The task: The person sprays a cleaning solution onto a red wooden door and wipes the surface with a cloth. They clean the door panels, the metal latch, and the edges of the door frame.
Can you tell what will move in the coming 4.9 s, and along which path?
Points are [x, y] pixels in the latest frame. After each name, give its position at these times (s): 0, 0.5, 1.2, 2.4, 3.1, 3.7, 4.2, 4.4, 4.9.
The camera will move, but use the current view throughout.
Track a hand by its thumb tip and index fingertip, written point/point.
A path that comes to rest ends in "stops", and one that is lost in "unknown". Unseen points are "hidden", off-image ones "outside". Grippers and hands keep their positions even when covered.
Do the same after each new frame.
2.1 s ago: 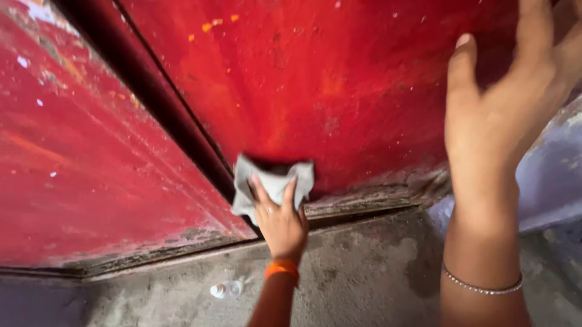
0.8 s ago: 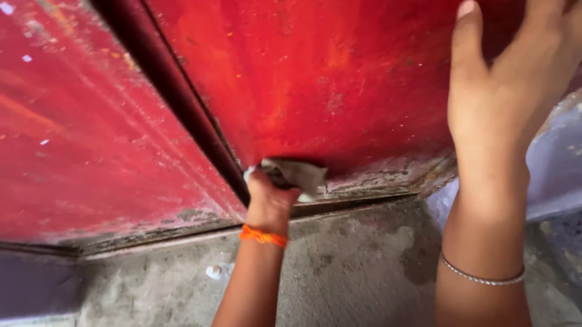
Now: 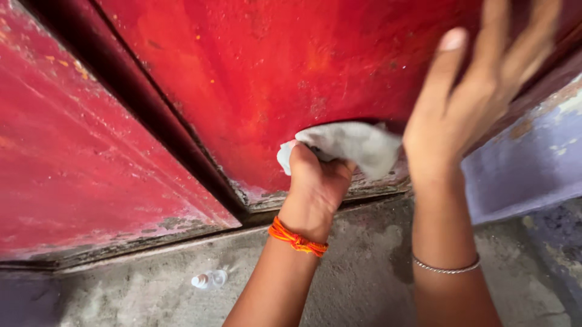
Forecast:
grey cleaning cloth: [340, 148] [334, 135] [456, 120] [419, 134] [460, 120] [460, 127] [453, 133] [491, 98] [476, 121]
left hand: [306, 135]/[329, 119] [275, 128]/[324, 132] [304, 127]/[269, 35] [330, 128]/[272, 51] [326, 126]/[270, 53] [327, 132]/[270, 49] [329, 135]/[273, 49] [332, 135]/[273, 50] [325, 135]/[277, 59]
right hand: [457, 38]/outside [309, 183]/[309, 159] [428, 110]/[485, 122] [398, 130]/[436, 144] [432, 110]/[483, 117] [429, 120]/[480, 115] [428, 125]/[476, 123] [453, 102]/[516, 96] [460, 119]/[507, 106]

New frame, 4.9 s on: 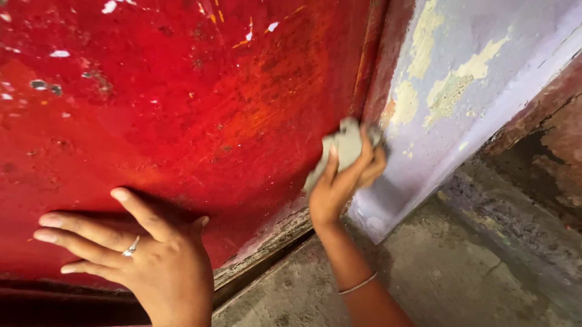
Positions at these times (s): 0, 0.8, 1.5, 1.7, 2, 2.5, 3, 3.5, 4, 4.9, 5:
grey cleaning cloth: [346, 152] [353, 129] [344, 138] [286, 117] [321, 166] [318, 169] [302, 197] [305, 183] [260, 206] [240, 172] [241, 188]
left hand: [220, 216]/[110, 188] [222, 220]/[109, 192] [216, 213]/[109, 195] [217, 214]/[110, 196] [213, 212]/[107, 188] [215, 213]/[112, 189] [216, 215]/[107, 191] [218, 217]/[112, 191] [191, 224]/[115, 203] [163, 221]/[115, 196] [164, 219]/[117, 192]
right hand: [334, 153]/[361, 133] [325, 135]/[366, 119] [320, 151]/[357, 126] [273, 145]/[303, 111] [298, 170]/[336, 155] [300, 174]/[336, 155] [280, 203]/[307, 178] [282, 183]/[319, 167] [239, 209]/[241, 201] [235, 192]/[223, 183] [228, 201]/[218, 189]

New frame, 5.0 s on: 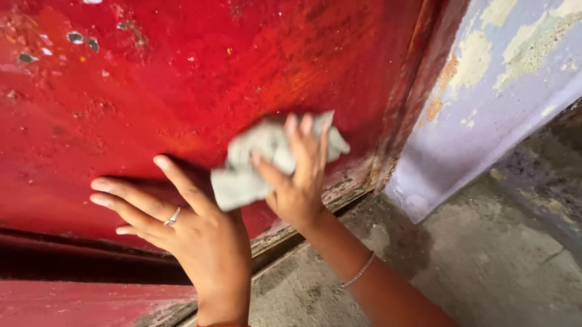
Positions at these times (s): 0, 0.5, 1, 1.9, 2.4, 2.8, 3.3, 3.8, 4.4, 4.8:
grey cleaning cloth: [276, 157] [261, 180] [266, 208] [203, 216] [156, 198] [117, 213] [157, 115] [365, 42] [364, 19] outside
left hand: [201, 185]/[156, 155] [178, 211]/[151, 177] [175, 205]/[137, 171] outside outside outside outside [76, 183]/outside [181, 177]/outside [159, 178]/outside
right hand: [263, 170]/[253, 158] [243, 198]/[225, 203] [245, 225]/[229, 228] [206, 222]/[181, 224] [158, 217]/[122, 210] [105, 236]/[67, 229] [137, 156]/[131, 98] [319, 67]/[377, 34] [324, 49]/[376, 14] [320, 7]/outside

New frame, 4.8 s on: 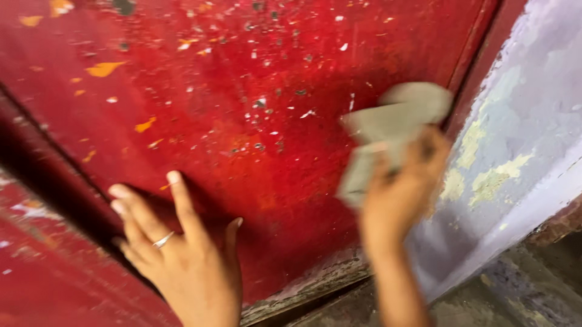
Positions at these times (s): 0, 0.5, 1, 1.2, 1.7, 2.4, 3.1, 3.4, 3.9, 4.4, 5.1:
grey cleaning cloth: [393, 134] [368, 142] [351, 181] [383, 146] [300, 122] [303, 111] [388, 60] outside outside outside [353, 34]
left hand: [241, 225]/[174, 175] [258, 215]/[175, 175] [254, 212]/[171, 178] [230, 209]/[172, 175] [203, 214]/[165, 170] [306, 208]/[318, 175] [421, 99]/[428, 53] outside outside [341, 47]/outside [354, 82]/[375, 42]
right hand: [369, 147]/[391, 136] [358, 169]/[358, 136] [342, 194]/[377, 172] [378, 175]/[404, 147] [287, 158]/[297, 124] [298, 154]/[313, 105] [480, 110]/[489, 95] [462, 119]/[475, 99] [477, 108]/[498, 80] [428, 115]/[457, 75] [366, 142]/[386, 94]

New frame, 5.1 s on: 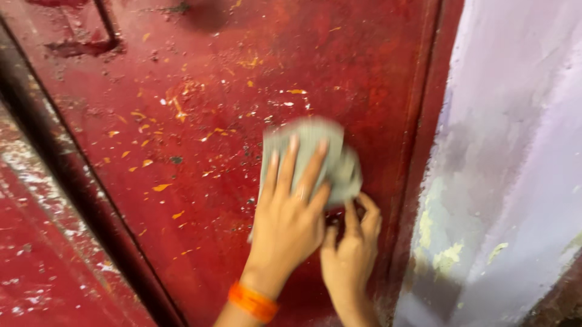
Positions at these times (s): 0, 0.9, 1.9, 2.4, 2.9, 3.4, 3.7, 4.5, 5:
grey cleaning cloth: [307, 166] [130, 163] [81, 68] [322, 75] [396, 4] outside outside outside [329, 57]
left hand: [309, 194]/[321, 172] [155, 216]/[155, 193] [151, 109]/[112, 72] [333, 120]/[337, 81] [419, 44]/outside outside outside [323, 8]/outside [357, 69]/[377, 31]
right hand: [334, 226]/[346, 193] [276, 241]/[277, 208] [282, 241]/[280, 207] [350, 211]/[368, 176] [352, 207]/[361, 186] [355, 205]/[361, 189] [358, 212]/[366, 188] [357, 211]/[367, 182] [357, 208]/[368, 176]

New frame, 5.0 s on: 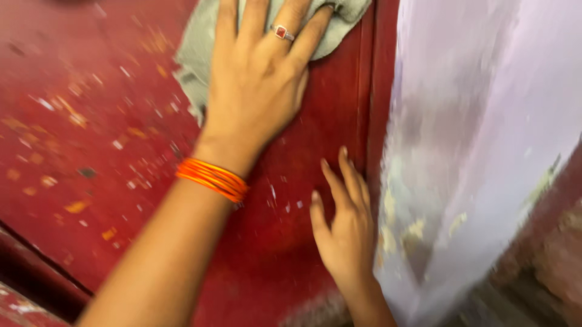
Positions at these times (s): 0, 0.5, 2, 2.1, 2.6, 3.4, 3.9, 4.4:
grey cleaning cloth: [259, 32] hidden hidden outside outside outside outside outside
right hand: [317, 197]/[326, 163] [308, 39]/outside unknown

